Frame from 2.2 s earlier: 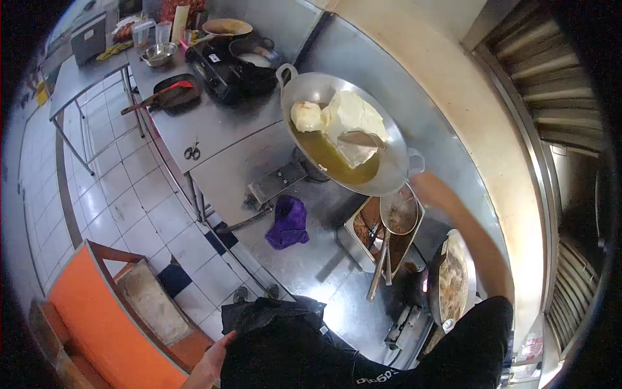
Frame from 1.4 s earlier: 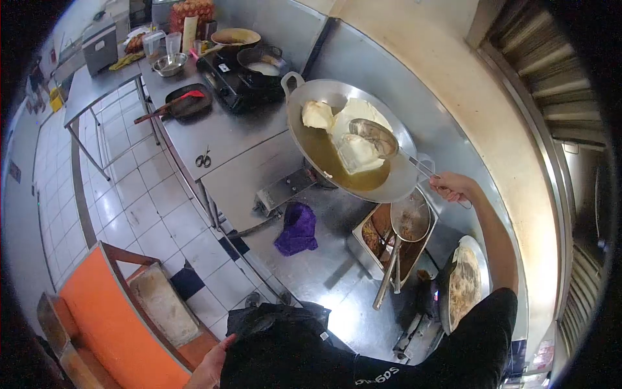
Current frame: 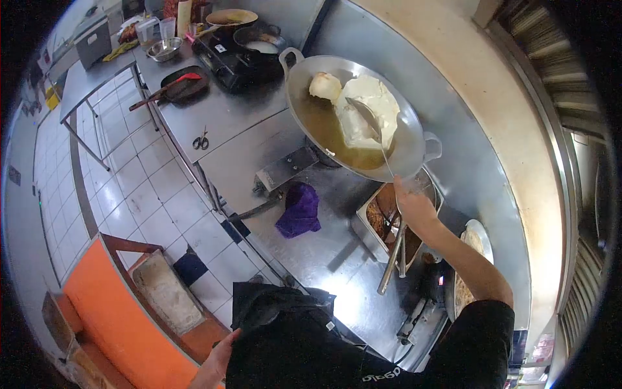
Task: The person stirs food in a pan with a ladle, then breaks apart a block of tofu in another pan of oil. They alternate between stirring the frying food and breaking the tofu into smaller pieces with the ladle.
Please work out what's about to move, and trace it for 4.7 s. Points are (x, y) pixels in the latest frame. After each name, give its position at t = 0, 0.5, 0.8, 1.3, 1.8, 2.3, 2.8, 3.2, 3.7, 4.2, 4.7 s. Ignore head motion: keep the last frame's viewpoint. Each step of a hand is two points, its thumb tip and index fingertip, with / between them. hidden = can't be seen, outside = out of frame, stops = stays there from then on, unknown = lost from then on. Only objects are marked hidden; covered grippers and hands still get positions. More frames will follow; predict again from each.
wire mesh skimmer ladle: (363, 118) (360, 117) (359, 117) (348, 122) (349, 125) (344, 134) (390, 121) (389, 133) (379, 128) (370, 124) (359, 121)
large cream-white tofu block: (369, 110) (372, 115) (375, 116) (371, 118) (375, 120) (376, 120) (400, 126) (389, 109) (356, 100) (351, 92) (332, 89)
small pale tofu piece: hidden hidden hidden hidden hidden hidden hidden (373, 144) (358, 136) (358, 133) (344, 125)
left hand: (239, 330)/(258, 338) (242, 333)/(258, 341) (237, 334)/(253, 340) (232, 340)/(244, 342) (237, 342)/(251, 343) (230, 340)/(245, 342) (241, 330)/(258, 341) (243, 324)/(258, 337) (247, 319)/(264, 333) (250, 307)/(265, 320) (245, 295)/(262, 303)
right hand: (407, 201)/(400, 174) (392, 200)/(390, 171) (366, 208)/(372, 174) (355, 214)/(354, 186) (362, 212)/(359, 195) (366, 207)/(360, 179) (436, 199)/(432, 172) (446, 211)/(444, 181) (446, 205)/(438, 177) (441, 184)/(429, 167) (433, 165)/(418, 150)

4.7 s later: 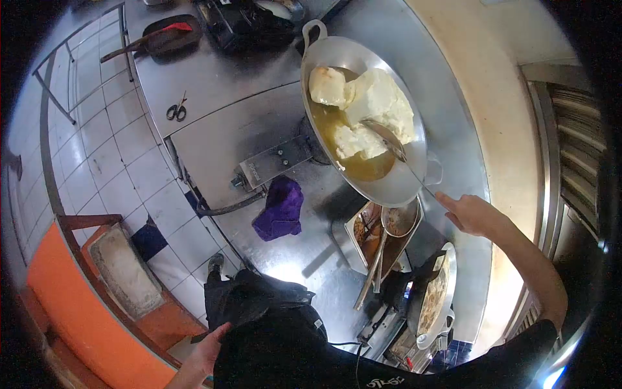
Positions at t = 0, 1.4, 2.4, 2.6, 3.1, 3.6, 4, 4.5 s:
wire mesh skimmer ladle: (385, 139) (402, 158) (398, 149) (396, 151) (417, 174) (469, 167) (444, 185) (443, 194)
large cream-white tofu block: (381, 103) (452, 154) (474, 170) (474, 170) (474, 170) (474, 170) (474, 170) (474, 179)
small tofu chunk with a browned spot: (328, 87) (328, 87) (328, 87) (328, 87) (328, 87) (328, 87) (328, 87) (351, 73)
small pale tofu piece: (347, 142) (347, 142) (338, 128) (338, 121) (368, 131) (375, 134) (375, 134) (376, 123)
small pale tofu piece: (370, 144) (387, 164) (370, 156) (360, 154) (383, 178) (381, 180) (381, 180) (375, 172)
left hand: (227, 323)/(247, 334) (203, 346)/(217, 351) (200, 337)/(216, 342) (205, 339)/(221, 345) (206, 335)/(222, 346) (208, 334)/(222, 348) (198, 339)/(214, 344) (194, 333)/(208, 340)
right hand: (451, 217)/(441, 195) (449, 212)/(442, 210) (450, 210)/(438, 210) (445, 214)/(434, 214) (460, 253)/(459, 235) (467, 267)/(470, 254) (437, 256)/(436, 248) (431, 271)/(432, 261)

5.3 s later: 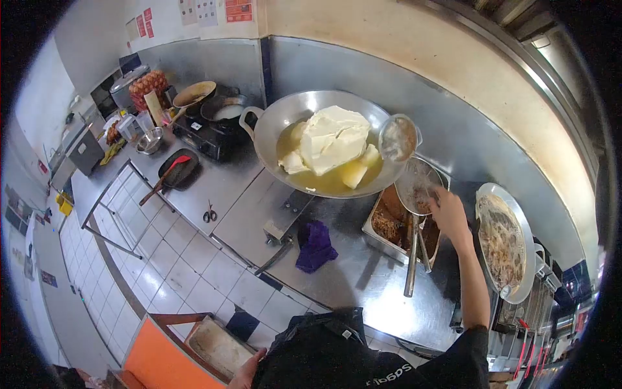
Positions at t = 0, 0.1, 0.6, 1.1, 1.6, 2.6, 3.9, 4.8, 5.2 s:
wire mesh skimmer ladle: (398, 138) (396, 132) (374, 151) (370, 158) (401, 140) (373, 129) (438, 176) (541, 265) (533, 271)
large cream-white tofu block: (334, 139) (335, 139) (326, 137) (318, 136) (316, 136) (325, 132) (343, 134) stops
small tofu chunk with a browned spot: (294, 161) (292, 160) (283, 144) (313, 153) (354, 167) (340, 176) (334, 173) stops
small pale tofu piece: (352, 174) (351, 175) (328, 177) (298, 171) (282, 154) (360, 159) stops
small pale tofu piece: (369, 156) (370, 159) (357, 174) (344, 177) (313, 180) (288, 156) (295, 152) stops
left hand: (261, 351)/(272, 356) (259, 350)/(271, 354) (257, 357)/(264, 353) (266, 340)/(279, 351) (258, 340)/(273, 351) (255, 358)/(265, 363) (302, 349)/(304, 348) (402, 375)/(398, 375) (411, 378)/(411, 384)
right hand: (434, 199)/(435, 190) (430, 188)/(432, 180) (418, 201)/(418, 191) (434, 211)/(435, 198) (451, 192)/(453, 181) (401, 151)/(404, 151) (440, 237)/(443, 232) (540, 302)/(542, 298) (534, 304)/(533, 301)

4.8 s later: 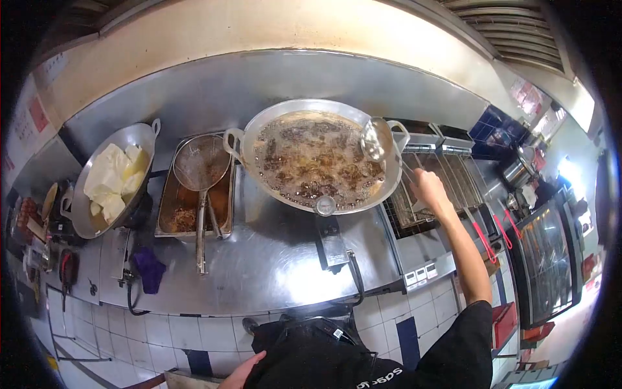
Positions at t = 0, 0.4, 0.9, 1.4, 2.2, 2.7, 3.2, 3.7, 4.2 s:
wire mesh skimmer ladle: (376, 140) (356, 156) (335, 169) (312, 145) (343, 139) (363, 125) (359, 129) (321, 157) (316, 140)
left hand: (259, 355)/(265, 354) (266, 356)/(278, 361) (263, 360)/(274, 362) (260, 360)/(262, 358) unknown
right hand: (413, 183)/(416, 177) (394, 194)/(393, 190) (351, 182)/(351, 183) (355, 172)/(356, 174) (392, 184)/(392, 174) (414, 175)/(415, 167) (397, 165)/(399, 159) (358, 172)/(361, 175) (366, 171)/(367, 172)

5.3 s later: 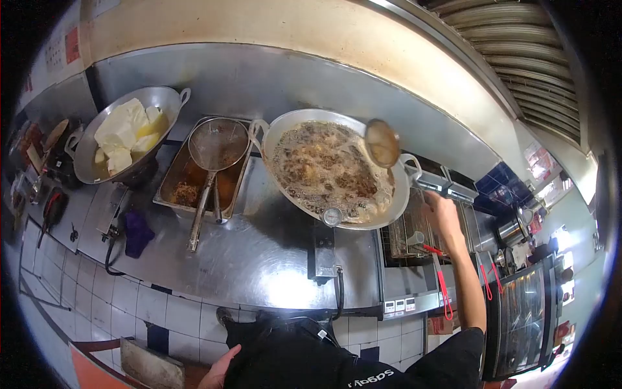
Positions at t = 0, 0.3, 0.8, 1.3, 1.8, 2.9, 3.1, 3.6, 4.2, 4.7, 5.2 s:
wire mesh skimmer ladle: (382, 143) (395, 176) (347, 185) (344, 160) (368, 156) (362, 145) (365, 148) (407, 125) (380, 167) (347, 173) (308, 182)
left hand: (240, 344)/(249, 350) (244, 343)/(255, 350) (232, 350)/(242, 358) (235, 352)/(247, 361) (242, 347)/(255, 354) (237, 348)/(249, 358) (240, 345)/(253, 354) (238, 346)/(248, 351) (206, 315)/(228, 318) (174, 298)/(188, 293) (230, 368)/(229, 379)
right hand: (426, 206)/(427, 194) (428, 221)/(431, 216) (370, 202)/(374, 208) (377, 198)/(377, 193) (416, 217)/(413, 198) (398, 223)/(399, 207) (396, 227)/(401, 212) (416, 218)/(423, 204) (395, 239)/(397, 231) (320, 228)/(326, 221) (249, 246)/(254, 237)

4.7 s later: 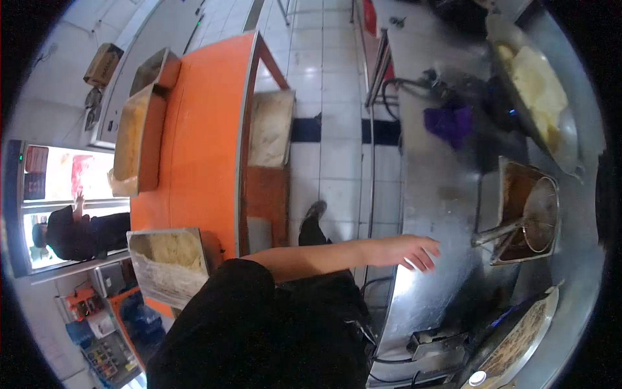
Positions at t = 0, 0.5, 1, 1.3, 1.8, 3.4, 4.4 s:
wire mesh skimmer ladle: (504, 388) (512, 367) (520, 339) (517, 382) outside hidden outside
left hand: (432, 243)/(434, 254) (303, 240)/(286, 232) (289, 221)/(287, 220) (288, 188)/(287, 190) (297, 166)/(297, 168) (341, 198)/(343, 195) (332, 226)/(332, 225)
right hand: (473, 375)/(476, 374) (470, 303)/(475, 305) (483, 364)/(489, 366) outside outside outside outside

